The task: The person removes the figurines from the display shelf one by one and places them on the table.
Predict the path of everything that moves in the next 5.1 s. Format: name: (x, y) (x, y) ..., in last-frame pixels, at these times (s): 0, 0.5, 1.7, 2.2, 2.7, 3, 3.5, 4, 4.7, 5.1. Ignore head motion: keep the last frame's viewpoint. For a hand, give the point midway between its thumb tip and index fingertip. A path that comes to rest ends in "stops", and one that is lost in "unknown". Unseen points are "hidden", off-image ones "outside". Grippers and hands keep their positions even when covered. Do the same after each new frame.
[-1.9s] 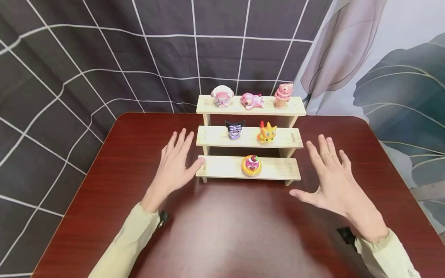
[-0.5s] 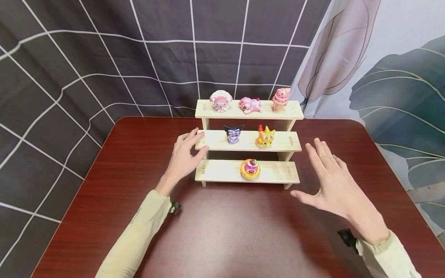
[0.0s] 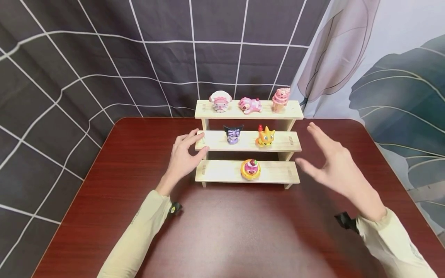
pink ice cream cone figurine: (280, 99) (280, 99) (281, 99) (281, 99) (281, 99) (281, 99) (280, 100) (277, 102) (268, 111) (261, 120)
right hand: (306, 144) (306, 117) (291, 97) (288, 96) (285, 97) (285, 98) (285, 99) (282, 101) (272, 109) (265, 119)

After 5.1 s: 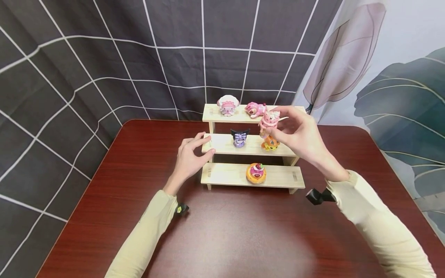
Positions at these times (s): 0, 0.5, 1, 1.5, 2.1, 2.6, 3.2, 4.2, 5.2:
pink ice cream cone figurine: (268, 124) (259, 137) (245, 155) (233, 170) (221, 187) (211, 198) (205, 207) (200, 210) (200, 213)
right hand: (273, 122) (263, 138) (249, 157) (236, 172) (223, 189) (213, 201) (206, 210) (202, 213) (201, 217)

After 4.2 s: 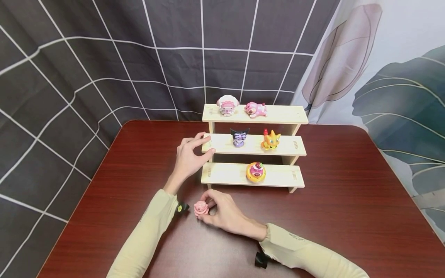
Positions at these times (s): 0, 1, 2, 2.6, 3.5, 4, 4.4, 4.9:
right hand: (202, 212) (201, 216) (206, 214) (212, 209) (246, 189) (264, 166) (271, 151) (278, 138)

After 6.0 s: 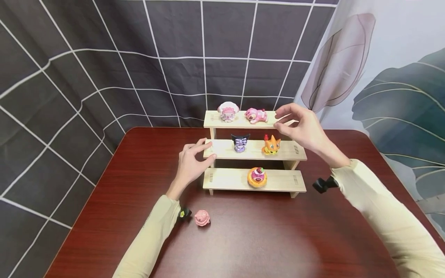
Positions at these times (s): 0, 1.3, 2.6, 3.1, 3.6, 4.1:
right hand: (280, 120) (271, 114) (264, 116) stops

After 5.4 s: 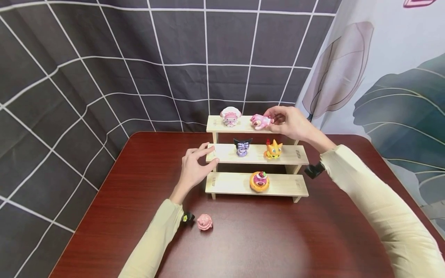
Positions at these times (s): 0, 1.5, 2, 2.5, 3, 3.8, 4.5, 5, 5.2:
pink lying bear figurine: (262, 122) (265, 129) (262, 137) (259, 146) (257, 158) (251, 179) (244, 197) (239, 207) (238, 211)
right hand: (271, 122) (273, 130) (270, 139) (267, 149) (265, 160) (259, 182) (251, 199) (247, 209) (245, 213)

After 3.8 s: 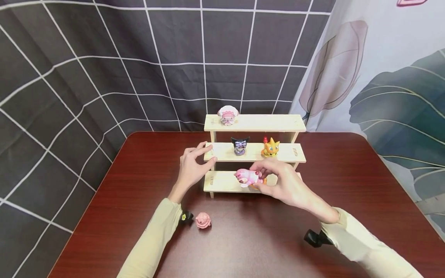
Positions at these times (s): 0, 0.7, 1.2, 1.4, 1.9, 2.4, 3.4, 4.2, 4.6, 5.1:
pink lying bear figurine: (248, 177) (242, 194) (237, 205) (236, 209) (233, 216) (230, 220) (227, 223) stops
right hand: (256, 180) (249, 197) (245, 207) (243, 211) (239, 219) (236, 223) (233, 226) (231, 226) (236, 225) (244, 207)

